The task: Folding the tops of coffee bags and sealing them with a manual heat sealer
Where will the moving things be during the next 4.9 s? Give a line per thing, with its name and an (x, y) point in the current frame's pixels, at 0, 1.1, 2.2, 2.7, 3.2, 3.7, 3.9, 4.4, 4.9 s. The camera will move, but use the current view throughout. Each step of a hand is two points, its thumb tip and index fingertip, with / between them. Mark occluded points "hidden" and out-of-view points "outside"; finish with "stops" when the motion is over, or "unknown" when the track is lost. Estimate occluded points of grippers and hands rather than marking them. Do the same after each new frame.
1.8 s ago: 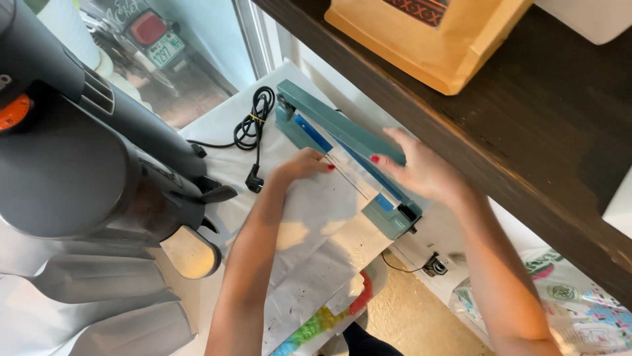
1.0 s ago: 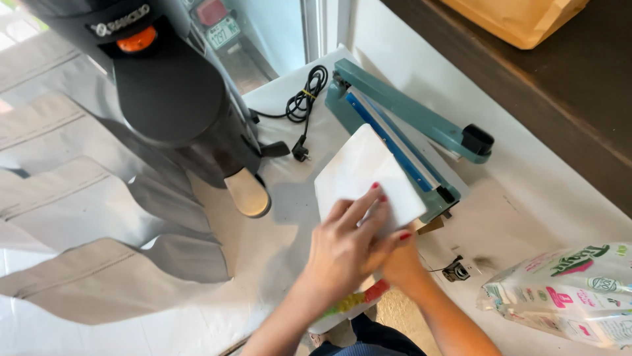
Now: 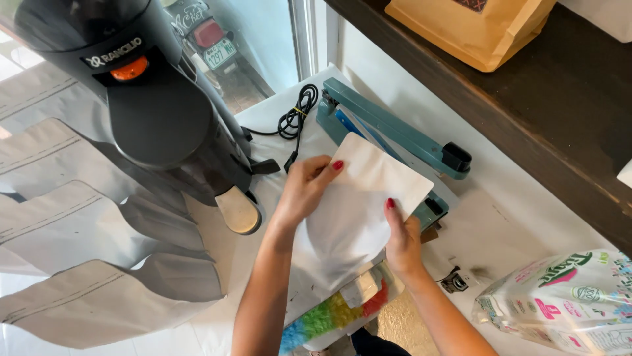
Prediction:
white coffee pouch: (357, 206) (354, 194) (355, 188) (356, 190) (364, 227) (305, 248) (299, 236) (304, 249) (310, 246)
teal heat sealer lever arm: (397, 127) (397, 127) (376, 138) (378, 132) (393, 124) stops
left hand: (341, 163)/(338, 179) (362, 156)/(355, 161) (370, 156)/(368, 161) (365, 153)/(363, 162) (373, 184)/(363, 198) (300, 295)/(294, 243) (283, 227)/(282, 227) (267, 247)/(284, 249) (276, 268)/(286, 269)
right hand: (389, 206)/(377, 216) (467, 193)/(465, 203) (398, 177)/(414, 149) (402, 167)/(417, 142) (451, 169)/(441, 131) (313, 216)/(333, 212) (309, 202)/(322, 199) (331, 205)/(330, 210) (323, 258)/(325, 256)

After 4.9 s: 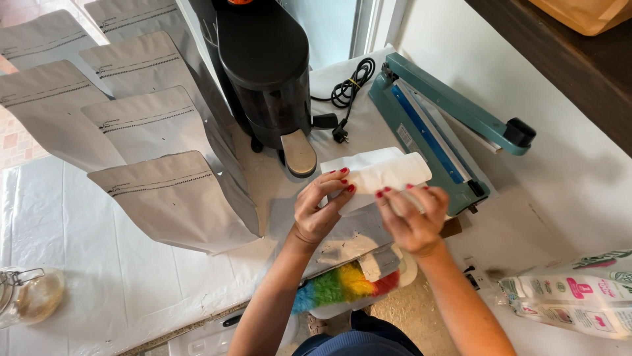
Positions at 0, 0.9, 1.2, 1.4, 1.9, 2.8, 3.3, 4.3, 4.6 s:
white coffee pouch: (375, 180) (377, 184) (378, 179) (379, 177) (383, 177) (284, 283) outside (112, 174) (70, 181)
left hand: (348, 188)/(354, 193) (351, 202)/(357, 204) (350, 186)/(352, 188) (343, 173)/(344, 173) (346, 171)/(341, 168) (243, 268)/(252, 265) outside (159, 221)/(105, 201) (199, 291)/(193, 288)
right hand: (382, 197)/(382, 197) (427, 184)/(424, 188) (425, 170)/(427, 159) (419, 153)/(420, 147) (409, 152)/(413, 142) (316, 243)/(307, 235) (35, 222)/(66, 219) (199, 259)/(201, 247) (297, 307)/(293, 296)

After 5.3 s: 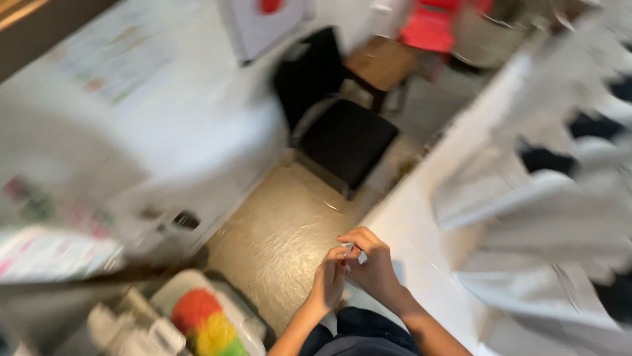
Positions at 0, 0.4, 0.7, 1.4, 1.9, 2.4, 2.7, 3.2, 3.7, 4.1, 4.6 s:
white coffee pouch: hidden outside outside (445, 272) (424, 252) (417, 258) (415, 253) (434, 250) (438, 257) (439, 260) (450, 253)
left hand: (341, 261)/(344, 254) (426, 300)/(438, 297) outside/(506, 343) (422, 298)/(413, 246) (404, 264)/(397, 271) (413, 220)/(423, 215) (403, 276)/(390, 243) (418, 248)/(410, 252) (427, 260)/(412, 221) (448, 246)/(440, 227) (434, 257)/(441, 250)
right hand: (355, 253)/(337, 242) (576, 332)/(585, 321) outside (458, 299)/(452, 304) (450, 277)/(447, 275) (423, 293)/(423, 289) (446, 250)/(441, 242) (452, 265)/(451, 266) (446, 269)/(481, 241) (461, 259)/(459, 260) (454, 266)/(497, 228)

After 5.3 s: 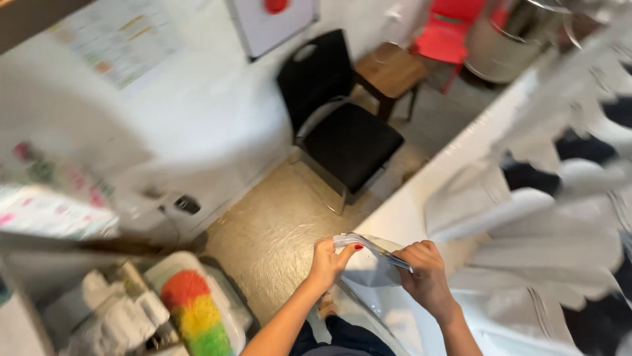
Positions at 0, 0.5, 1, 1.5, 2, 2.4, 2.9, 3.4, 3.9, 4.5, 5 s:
white coffee pouch: (372, 261) (106, 346) outside outside outside outside outside outside outside outside outside
left hand: (357, 245)/(361, 245) (85, 344)/(79, 339) outside outside outside outside outside outside outside outside outside
right hand: (393, 260)/(392, 261) (112, 321)/(123, 321) outside outside outside outside outside outside outside outside outside

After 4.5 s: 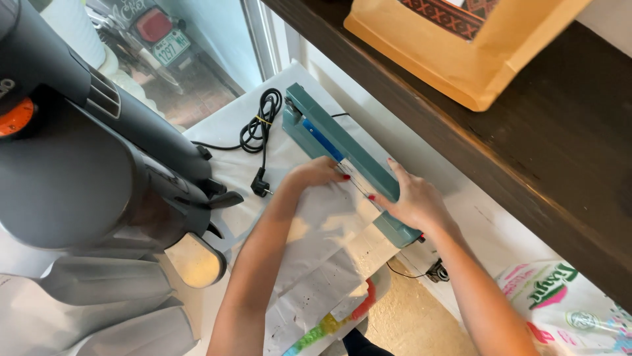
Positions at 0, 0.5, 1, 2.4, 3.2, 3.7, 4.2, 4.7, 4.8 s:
white coffee pouch: (331, 213) (318, 225) (322, 264) (335, 207) stops
teal heat sealer lever arm: (353, 150) (371, 142) (371, 142) (371, 142) (356, 145) (359, 143) (351, 147) stops
left hand: (353, 178)/(346, 174) (319, 182)/(315, 178) (336, 299)/(310, 261) (346, 167)/(343, 173) stops
right hand: (374, 195)/(390, 161) (401, 219)/(416, 204) (341, 283)/(331, 273) (381, 221)/(379, 229) (395, 174)/(392, 154) (392, 166)/(393, 145) (378, 195)/(392, 166) (379, 199)/(393, 163) (382, 198)/(394, 162)

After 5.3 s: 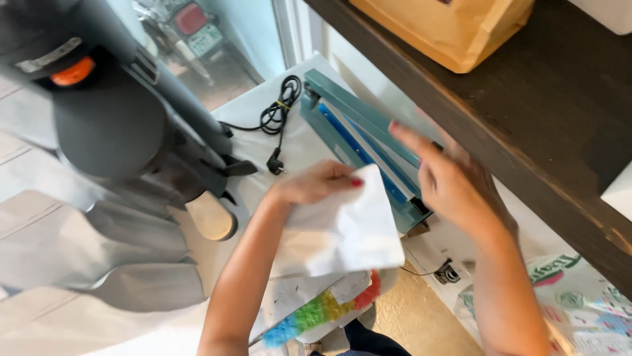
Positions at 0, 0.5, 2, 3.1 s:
white coffee pouch: (341, 225) (270, 244) outside (42, 342)
teal heat sealer lever arm: (373, 124) (366, 140) stops
left hand: (361, 183)/(358, 194) (195, 293)/(227, 226) outside outside
right hand: (402, 174)/(379, 139) (274, 206)/(280, 206) outside outside

